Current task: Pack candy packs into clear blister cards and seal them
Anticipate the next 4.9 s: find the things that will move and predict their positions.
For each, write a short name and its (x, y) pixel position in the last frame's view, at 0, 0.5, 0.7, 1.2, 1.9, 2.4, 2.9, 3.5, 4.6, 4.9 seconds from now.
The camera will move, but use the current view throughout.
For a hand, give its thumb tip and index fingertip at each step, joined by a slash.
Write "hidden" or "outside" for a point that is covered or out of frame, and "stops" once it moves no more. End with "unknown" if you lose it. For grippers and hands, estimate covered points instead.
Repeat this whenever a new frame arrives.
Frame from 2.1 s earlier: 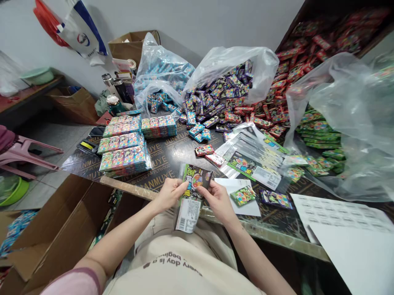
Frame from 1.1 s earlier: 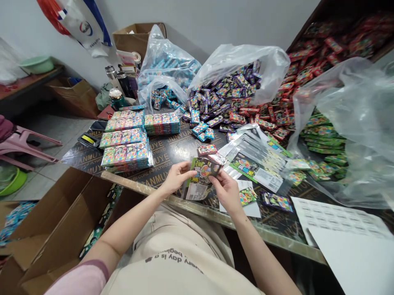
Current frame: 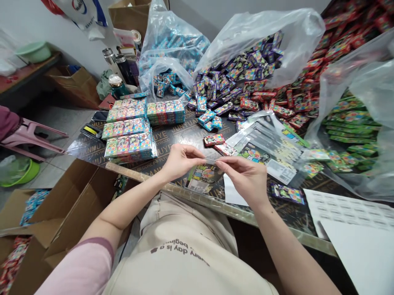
black and green printed card in clear sleeve: (203, 175) (213, 176) (196, 148) (194, 157) (188, 163) (188, 163) (188, 163) (192, 164) (191, 151) (185, 158)
blue candy pack: (216, 123) (216, 123) (216, 123) (217, 120) (203, 152) (204, 162) (204, 171) (216, 169) (205, 145) (205, 147)
left hand: (210, 161)/(207, 160) (206, 162)/(207, 163) (172, 137)/(172, 136) (200, 173)/(205, 155) (201, 153)/(196, 150) (209, 167)/(200, 162) (205, 166)/(201, 158) (191, 177)/(199, 149) (191, 164)/(194, 141) (194, 170)/(209, 157)
right hand: (218, 162)/(217, 162) (231, 167)/(229, 154) (256, 150)/(257, 141) (219, 126)/(216, 119) (207, 161)/(215, 143) (199, 172)/(207, 146) (204, 180)/(206, 156) (213, 182)/(216, 155) (207, 154)/(210, 140) (220, 115)/(228, 102)

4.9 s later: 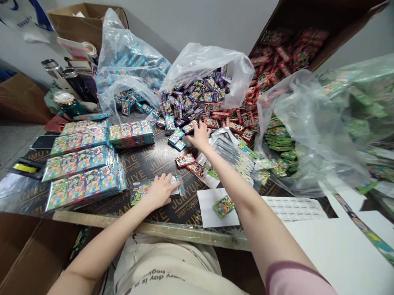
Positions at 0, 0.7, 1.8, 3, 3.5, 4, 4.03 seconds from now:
black and green printed card in clear sleeve: (156, 189) (160, 191) (153, 196) (153, 202) (154, 195) (162, 192) (161, 191)
purple candy pack: hidden hidden (187, 132) (177, 182) (186, 190) hidden hidden
left hand: (168, 198)/(181, 181) (171, 196)/(172, 169) (170, 207)/(179, 191) (180, 183)/(175, 189) (165, 206)/(168, 177) (171, 199)/(169, 173) (171, 199)/(171, 175)
right hand: (187, 135)/(192, 122) (184, 177)/(179, 173) (190, 136)/(191, 128) (180, 197)/(182, 165) (184, 201)/(185, 180) (193, 190)/(191, 173) (201, 178)/(200, 164)

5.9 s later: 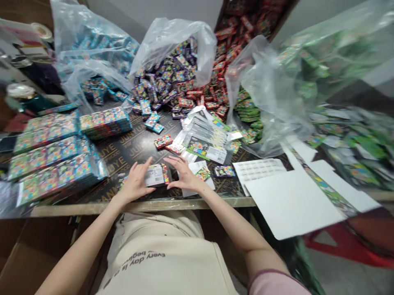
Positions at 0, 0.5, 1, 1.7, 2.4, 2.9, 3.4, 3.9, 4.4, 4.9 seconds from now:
black and green printed card in clear sleeve: (145, 176) (141, 180) (143, 181) (137, 184) (151, 174) (150, 188) (149, 190) (153, 190) (154, 191) (154, 193)
green candy pack: hidden hidden (219, 158) (172, 172) (157, 156) (154, 163) (153, 166) (155, 168) (158, 169) (161, 174)
left hand: (153, 187)/(151, 158) (152, 183)/(157, 166) (162, 190)/(169, 171) (153, 188)/(148, 167) (155, 178)/(145, 157) (141, 161)/(146, 165) (149, 168)/(147, 167) (145, 172)/(150, 173) (152, 171)/(150, 174) (152, 177)/(167, 174)
right hand: (165, 187)/(164, 160) (243, 138)/(250, 127) (223, 149)/(218, 153) (170, 182)/(176, 162) (176, 160)/(182, 144) (167, 154)/(171, 147) (162, 167)/(163, 164) (163, 167)/(163, 166) (169, 169)/(166, 169) (199, 161)/(196, 159)

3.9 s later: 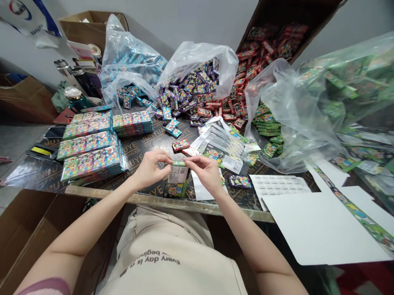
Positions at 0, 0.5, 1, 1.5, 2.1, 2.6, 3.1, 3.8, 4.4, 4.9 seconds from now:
black and green printed card in clear sleeve: (177, 179) (178, 180) (178, 182) (179, 182) (177, 182) (179, 181) (153, 163) (176, 165) (172, 175) (173, 176)
left hand: (170, 165)/(173, 166) (176, 165)/(173, 168) (176, 170)/(188, 170) (178, 171)/(187, 171) (174, 173)/(176, 174) (176, 172)/(181, 168) (158, 182)/(176, 169) (175, 155)/(175, 148) (173, 155)/(173, 153) (175, 155)/(170, 156)
right hand: (186, 163)/(184, 162) (191, 165)/(188, 165) (214, 166)/(212, 165) (216, 170)/(214, 172) (174, 168)/(181, 169) (178, 160)/(183, 154) (217, 170)/(215, 169) (216, 172)/(218, 172) (219, 172)/(216, 175) (220, 173)/(216, 176)

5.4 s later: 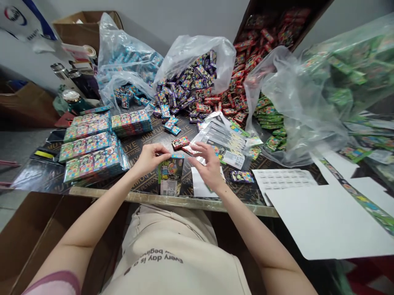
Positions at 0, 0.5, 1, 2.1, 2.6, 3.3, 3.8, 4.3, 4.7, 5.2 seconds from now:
black and green printed card in clear sleeve: (171, 175) (169, 177) (169, 177) (166, 178) (167, 176) (129, 115) stops
green candy pack: (214, 184) (214, 184) (214, 184) (214, 184) (214, 184) (214, 184) (214, 184) (215, 185) (234, 180) (234, 180)
small white label sheet: (207, 183) (207, 183) (207, 183) (207, 183) (207, 183) (207, 183) (207, 183) (207, 183) (206, 172) (190, 181)
left hand: (173, 155)/(171, 157) (173, 162)/(172, 161) (167, 162)/(167, 163) (166, 164)/(165, 166) (172, 170)/(166, 156) (138, 112)/(141, 107) (152, 128)/(147, 111) (199, 175)/(196, 173) (209, 191)/(210, 192) (190, 170)/(186, 171)
right hand: (191, 158)/(196, 145) (179, 159)/(185, 151) (179, 160)/(187, 153) (164, 160)/(171, 162) (168, 158)/(173, 149) (200, 166)/(200, 163) (224, 170)/(222, 169) (212, 187)/(217, 173) (220, 176)/(212, 171) (202, 183)/(203, 169)

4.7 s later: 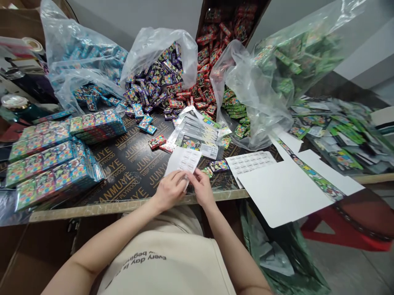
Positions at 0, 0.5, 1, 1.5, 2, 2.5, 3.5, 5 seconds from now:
small white label sheet: (182, 167) (165, 181) (169, 186) (170, 192) (166, 191) (167, 188) (165, 194) (167, 191)
left hand: (184, 186)/(185, 187) (162, 170)/(159, 171) (157, 176)/(154, 176) (159, 180)/(155, 179) (162, 184)/(159, 183) (160, 179)/(157, 178) (160, 176)/(156, 183) (158, 175)/(158, 183)
right hand: (192, 170)/(186, 166) (174, 181)/(175, 166) (178, 176)/(183, 178) (177, 180)/(182, 180) (174, 182)/(177, 181) (174, 179)/(176, 180) (171, 176)/(171, 177) (172, 173)/(171, 176)

